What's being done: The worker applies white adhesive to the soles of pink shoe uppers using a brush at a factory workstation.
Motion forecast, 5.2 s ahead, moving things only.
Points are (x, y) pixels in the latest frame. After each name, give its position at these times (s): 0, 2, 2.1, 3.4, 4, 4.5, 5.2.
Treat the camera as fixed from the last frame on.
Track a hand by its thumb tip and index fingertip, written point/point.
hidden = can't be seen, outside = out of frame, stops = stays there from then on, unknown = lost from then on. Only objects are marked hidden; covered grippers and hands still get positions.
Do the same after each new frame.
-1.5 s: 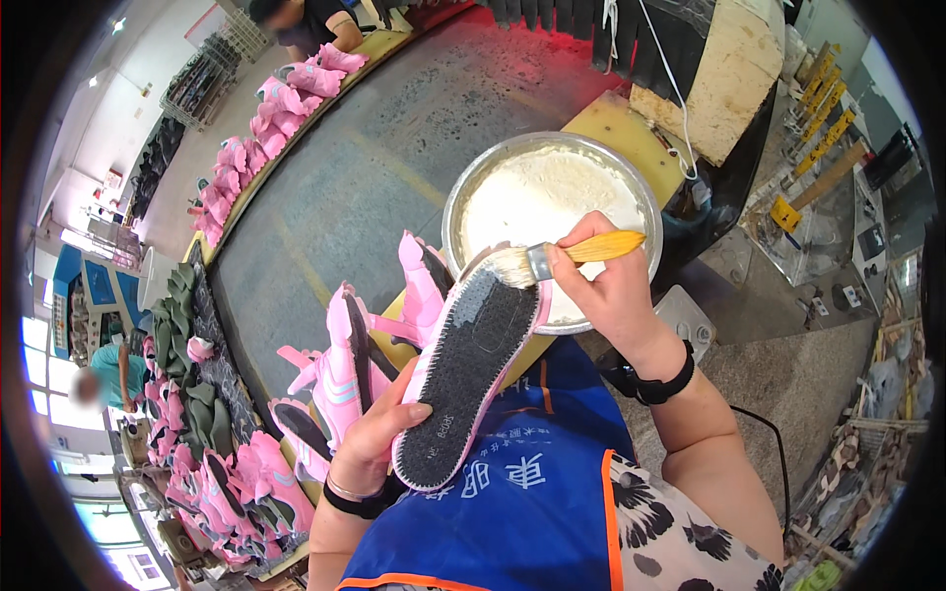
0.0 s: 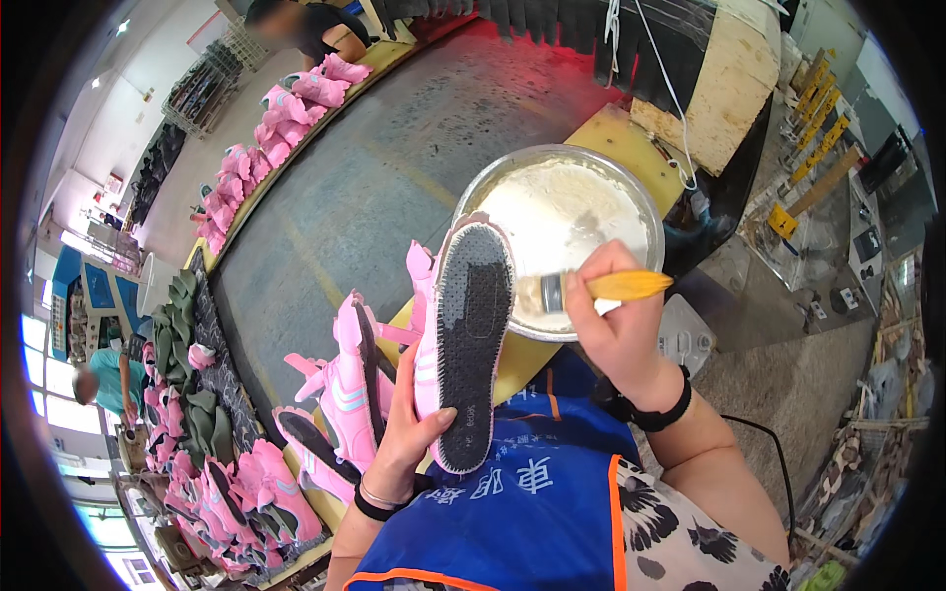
yellow-handled glue brush: (591, 288) (579, 257) (588, 253) (704, 182) (644, 175) (605, 181) (620, 202)
pink shoe upper on last: (466, 347) (469, 363) (469, 363) (395, 365) (267, 484) (287, 464) (288, 469)
left hand: (453, 411)/(438, 342) (439, 432)/(445, 351) (438, 432)/(444, 351) (414, 461)/(338, 356) (303, 490)/(257, 505) (316, 477)/(269, 482) (312, 478)/(271, 491)
right hand: (566, 279)/(584, 286) (561, 251)/(578, 254) (569, 243)/(586, 247) (707, 195)/(711, 175) (661, 168)/(658, 160) (621, 168)/(622, 166) (636, 189)/(637, 197)

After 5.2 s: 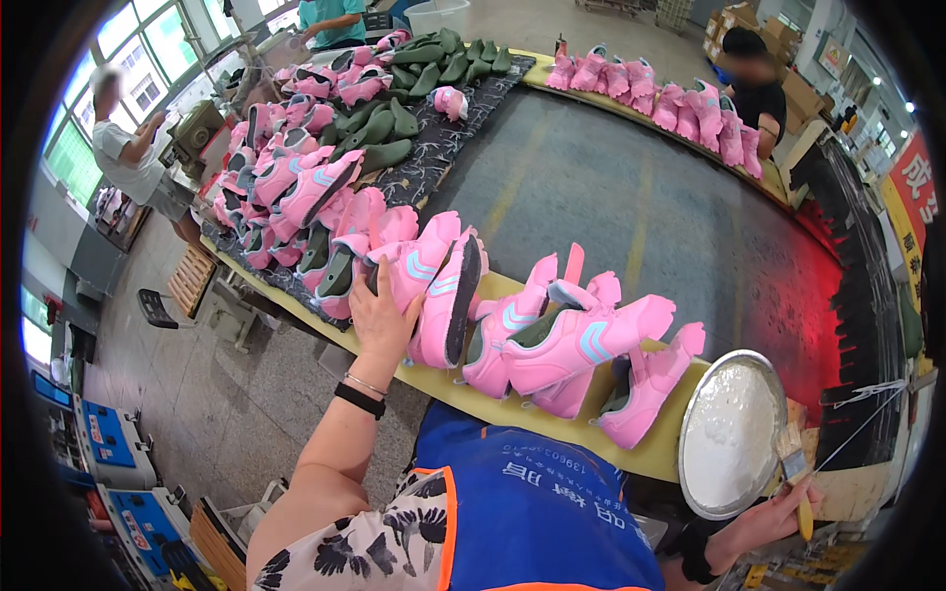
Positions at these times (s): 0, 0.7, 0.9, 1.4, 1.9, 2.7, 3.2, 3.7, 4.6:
yellow-handled glue brush: (798, 480) (784, 477) (784, 471) (796, 467) (794, 464) (798, 472) hidden hidden (797, 447)
pink shoe upper with dark sole: (318, 189) (318, 189) (318, 189) (318, 189) (318, 189) (318, 189) (311, 162) (293, 154) (300, 140)
left hand: (417, 296)/(380, 255) (446, 355)/(406, 321) (440, 362)/(406, 318) (399, 309)/(398, 261) (409, 300)/(393, 258) (305, 219)/(319, 182) (312, 197)/(324, 163) (285, 191)/(287, 163) (368, 277)/(326, 254)
right hand: (809, 485)/(803, 487) (799, 478)/(791, 477) (798, 473)/(792, 471) (808, 472)/(804, 470) (809, 467)/(803, 463) (809, 455)/(810, 450) unknown

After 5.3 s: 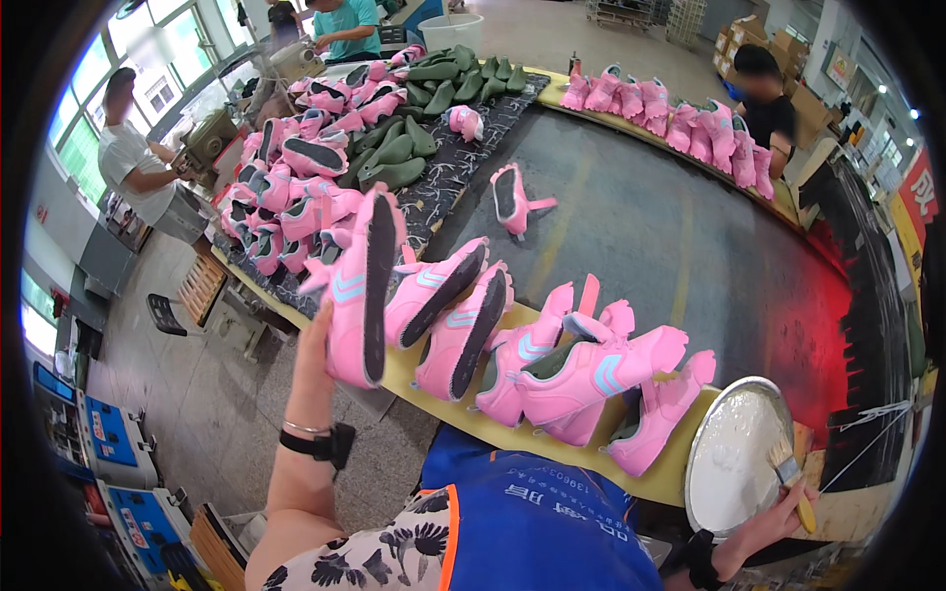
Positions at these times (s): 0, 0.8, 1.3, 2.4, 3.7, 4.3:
yellow-handled glue brush: (794, 485) (789, 488) (806, 523) (812, 491) (781, 524) (724, 488)
pink shoe upper on last: (362, 288) (464, 315) (453, 320) (453, 320) (457, 298) (591, 358)
pink shoe upper with strap: (513, 199) (513, 199) (513, 199) (432, 172) (436, 186) (436, 186)
left hand: (325, 299)/(345, 298) (402, 341)/(412, 279) (480, 187)/(464, 179) (413, 191)/(415, 167) (419, 338)/(434, 276) (529, 440)/(552, 375)
right hand: (805, 486)/(799, 487) (803, 491)/(796, 493) (816, 524)/(814, 522) (824, 488)/(819, 494) (788, 528)/(786, 527) (722, 483)/(725, 494)

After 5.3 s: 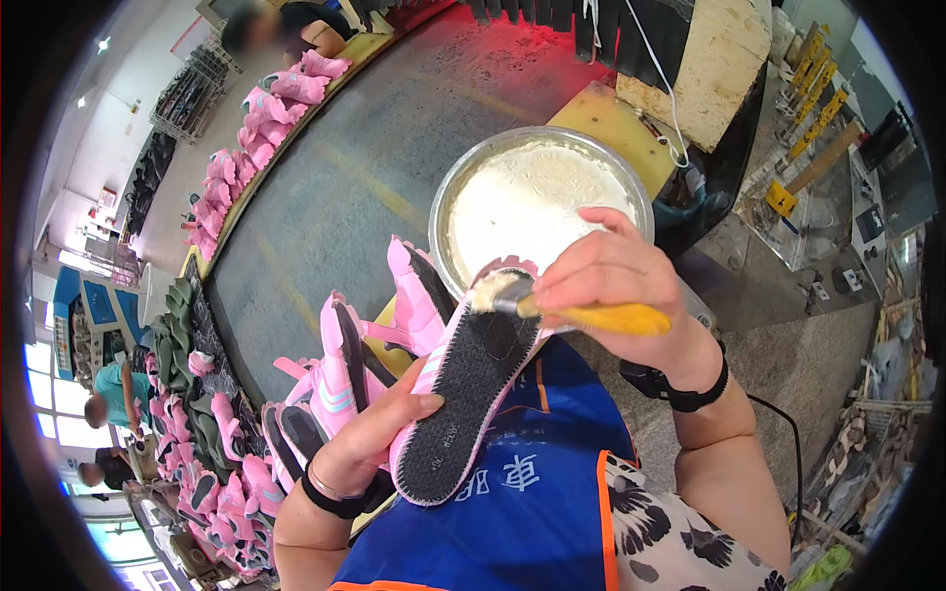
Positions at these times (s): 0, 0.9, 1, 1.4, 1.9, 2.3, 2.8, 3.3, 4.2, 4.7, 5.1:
yellow-handled glue brush: (569, 307) (545, 253) (559, 248) (553, 249) (540, 258) (537, 256) (553, 281) (534, 288) (510, 240) (541, 257) (610, 199)
pink shoe upper on last: (466, 387) (449, 387) (446, 382) (448, 372) (452, 370) (451, 363) (434, 352) (425, 354) (443, 372) (443, 375) (457, 360)
left hand: (440, 398)/(466, 355) (405, 419)/(437, 363) (408, 421)/(433, 356) (424, 426)/(416, 345) (432, 435)/(421, 346) (439, 431)/(418, 342) (427, 415)/(406, 336) (421, 416)/(408, 331) (418, 437)/(427, 351) (418, 434)/(428, 351) (452, 424)/(421, 329)
right hand: (552, 318)/(552, 310) (529, 275)/(532, 258) (538, 255)/(545, 242) (534, 238)/(548, 245) (518, 244)/(537, 253) (514, 244)/(534, 259) (529, 268)/(547, 277) (507, 276)/(529, 285) (477, 245)/(500, 237) (520, 252)/(539, 255) (616, 188)/(619, 189)

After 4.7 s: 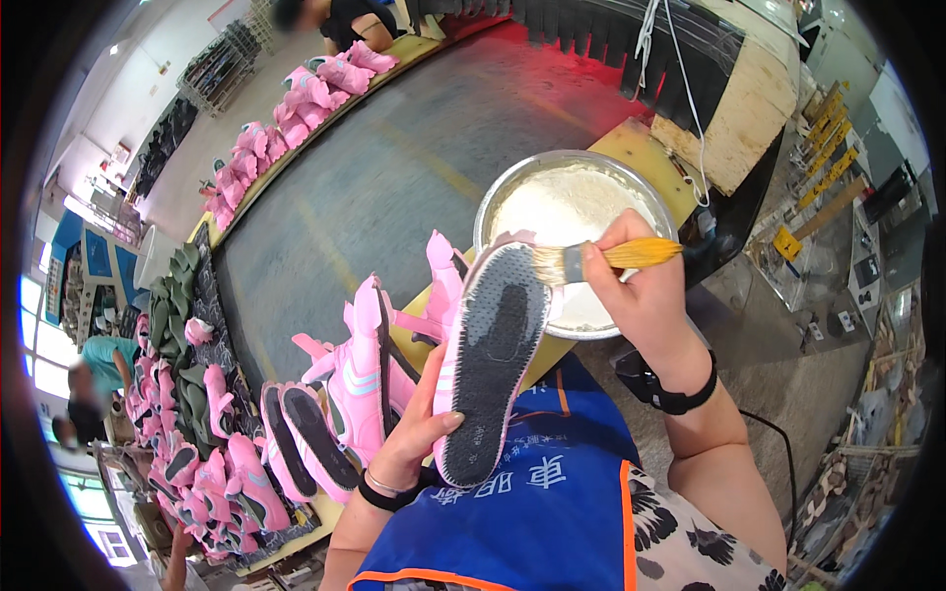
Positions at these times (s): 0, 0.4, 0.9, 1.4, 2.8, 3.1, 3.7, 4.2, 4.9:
yellow-handled glue brush: (603, 259) (660, 219) (663, 189) (629, 196) (646, 196) (631, 199) (596, 184) (596, 193) (641, 200)
pink shoe upper on last: (491, 362) (503, 351) (187, 443) (225, 412) (241, 391) (237, 388) (234, 397) stops
pink shoe upper on last: (256, 482) (256, 482) (256, 482) (256, 482) (256, 482) (256, 482) (259, 475) (293, 512) (289, 513)
left hand: (465, 416)/(470, 341) (496, 410)/(469, 317) (220, 485)/(185, 444) (246, 434)/(203, 414) (250, 419)/(223, 391) (250, 417)/(218, 396) (270, 479)/(259, 498) (296, 545)/(309, 536) (307, 519)/(275, 523)
right hand: (585, 253)/(602, 257) (668, 210)/(669, 212) (675, 173)/(674, 180) (633, 177)/(638, 192) (632, 185)/(649, 185) (624, 180)/(640, 180) (588, 169)/(606, 174) (613, 175)/(621, 182) (644, 192)/(644, 188)

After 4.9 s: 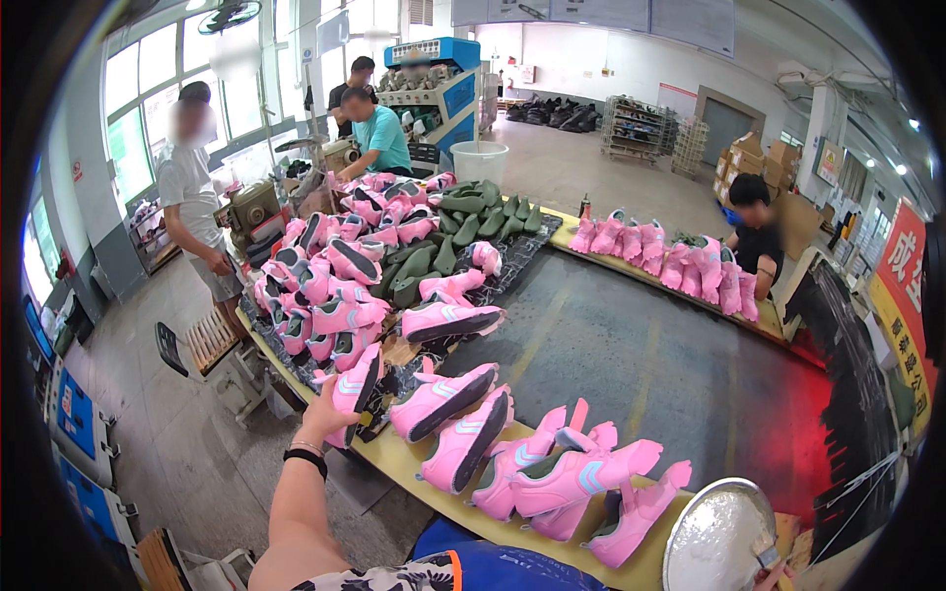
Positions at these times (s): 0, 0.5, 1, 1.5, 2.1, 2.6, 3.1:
yellow-handled glue brush: (773, 563) (785, 580) (732, 578) (729, 577) (741, 583) (747, 573) (747, 575)
pink shoe upper on last: (349, 393) (329, 383) (524, 394) (634, 551) (642, 564) (639, 562) (634, 559)
left hand: (360, 421)/(334, 379) (322, 396)/(339, 388) (490, 458)/(533, 440) (648, 563)/(650, 532) (668, 568)/(658, 554) (657, 567)/(654, 553) (644, 565)/(650, 545)
right hand: (781, 560)/(778, 559) (789, 578)/(790, 572) (735, 570)/(735, 572) (719, 571)/(723, 573) (736, 576)/(744, 571) (737, 570)/(745, 566) (741, 566)/(746, 567)

